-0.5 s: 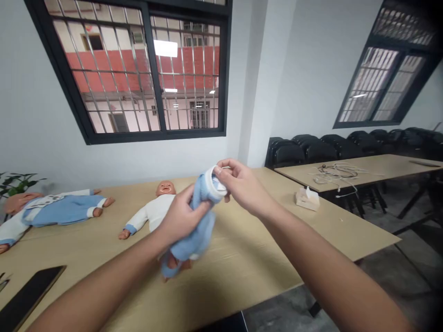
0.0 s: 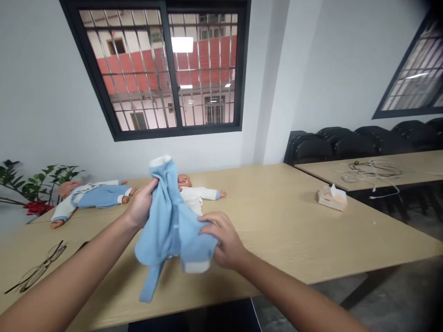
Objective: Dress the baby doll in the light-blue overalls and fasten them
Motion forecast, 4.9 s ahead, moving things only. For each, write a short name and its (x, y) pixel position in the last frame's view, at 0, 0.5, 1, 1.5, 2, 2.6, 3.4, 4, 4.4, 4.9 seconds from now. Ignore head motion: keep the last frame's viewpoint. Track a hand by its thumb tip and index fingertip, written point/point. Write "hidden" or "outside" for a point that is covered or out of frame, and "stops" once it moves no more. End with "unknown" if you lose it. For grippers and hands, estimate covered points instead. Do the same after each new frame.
light-blue doll overalls: (172, 231) (184, 174) (206, 259) (209, 245) (205, 242) (207, 238) (200, 237) (202, 237) (207, 235) (210, 235)
left hand: (162, 174)/(176, 184) (151, 168)/(150, 165) (182, 273)/(193, 260) (200, 244)/(201, 216) (199, 230)/(204, 227) (194, 222)/(204, 223) unknown
right hand: (205, 239)/(198, 234) (222, 167)/(219, 166) (223, 236)/(214, 240) (204, 213)/(206, 217) (207, 234)/(212, 234) (215, 228)/(201, 221) (206, 243)/(196, 234) (212, 238)/(198, 233) (209, 242)/(202, 235) (213, 213)/(203, 227)

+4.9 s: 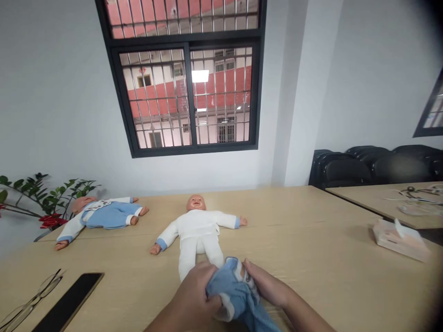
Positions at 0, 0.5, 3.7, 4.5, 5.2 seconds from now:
light-blue doll overalls: (234, 291) (231, 308) (212, 289) (228, 240) (226, 247)
baby doll in white onesie: (199, 231) (199, 231) (220, 223) (220, 225) (223, 228)
left hand: (217, 299)/(222, 287) (239, 314)/(243, 306) (199, 263)/(204, 246) (198, 260)/(199, 247) (199, 297)/(193, 289)
right hand: (239, 257)/(224, 275) (178, 280)/(196, 267) (207, 245)/(202, 248) (239, 220)/(236, 221) (239, 223)/(239, 220)

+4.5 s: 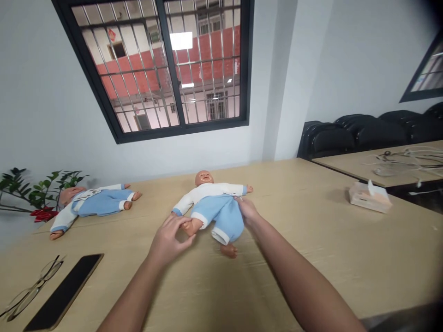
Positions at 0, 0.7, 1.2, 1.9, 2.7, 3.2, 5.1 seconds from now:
light-blue doll overalls: (220, 212) (219, 219) (217, 233) (213, 229) (217, 227) (221, 232) (233, 238)
left hand: (191, 232)/(191, 221) (195, 261)/(189, 255) (206, 283)/(194, 279) (209, 204)/(211, 198) (223, 230)/(225, 204) (229, 235)/(231, 213) (220, 231)/(220, 237)
right hand: (229, 194)/(227, 195) (231, 196)/(230, 194) (229, 218)/(229, 216) (217, 214)/(214, 215) (222, 210)/(218, 209) (225, 217)/(222, 217) unknown

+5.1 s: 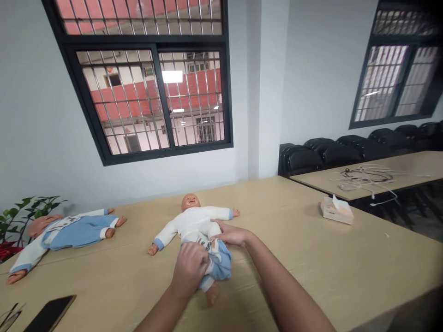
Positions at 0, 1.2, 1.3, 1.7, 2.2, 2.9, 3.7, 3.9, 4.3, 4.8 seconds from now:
light-blue doll overalls: (217, 258) (212, 248) (213, 248) (209, 237) (202, 240) (202, 242) (207, 243) (204, 240) (205, 246) (207, 245)
left hand: (205, 253)/(206, 259) (201, 253)/(201, 236) (201, 252)/(199, 238) (212, 259)/(210, 249) (221, 273)/(228, 259) (211, 263)/(218, 258) (191, 247)/(189, 245) (185, 234)/(188, 235) (187, 248)/(192, 247) (181, 247)/(183, 245)

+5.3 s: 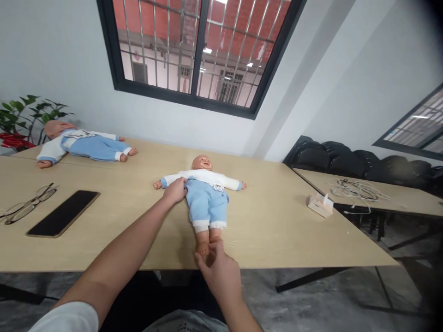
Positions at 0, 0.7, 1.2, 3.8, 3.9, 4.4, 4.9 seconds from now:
light-blue doll overalls: (206, 201) (207, 202) (198, 201) (199, 217) (203, 210) (203, 214) (203, 215)
baby doll in white onesie: (204, 189) (206, 190) (202, 192) (206, 203) (206, 199) stops
left hand: (187, 187)/(188, 183) (215, 251)/(221, 245) (187, 240)/(184, 232) (189, 194)/(190, 191) (189, 192)/(188, 187) (186, 188)/(187, 186) (184, 188)/(184, 191)
right hand: (199, 254)/(209, 250) (232, 210)/(227, 209) (218, 202)/(216, 201) (199, 199)/(193, 191) (197, 186)/(198, 181) (202, 197)/(203, 190) (194, 193)/(200, 191)

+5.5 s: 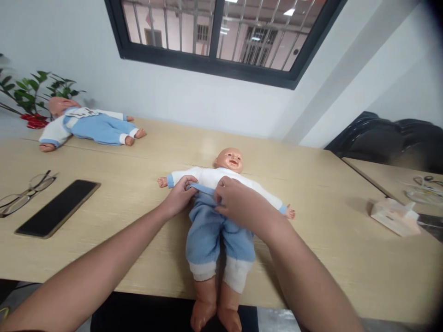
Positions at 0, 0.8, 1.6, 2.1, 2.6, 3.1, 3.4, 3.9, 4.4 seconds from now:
light-blue doll overalls: (219, 227) (219, 224) (217, 225) (218, 217) (222, 216) (216, 213) (215, 220) (207, 218) (207, 217)
baby doll in white onesie: (222, 202) (222, 202) (222, 202) (221, 195) (224, 192) (227, 193) (221, 200) (212, 202) (212, 199)
left hand: (199, 188)/(197, 181) (196, 186)/(200, 180) (193, 192)/(198, 182) (188, 183)/(188, 181) (194, 190)/(191, 192) (185, 178)/(188, 172) (184, 179)/(193, 177) (183, 177)/(189, 175) (184, 173)/(187, 176)
right hand: (217, 207)/(219, 204) (214, 190)/(213, 181) (209, 200)/(208, 199) (193, 174)/(180, 169) (206, 166)/(195, 158) (220, 167)/(208, 165) (211, 177)/(198, 177) (203, 179)/(201, 176) (177, 170)/(187, 175)

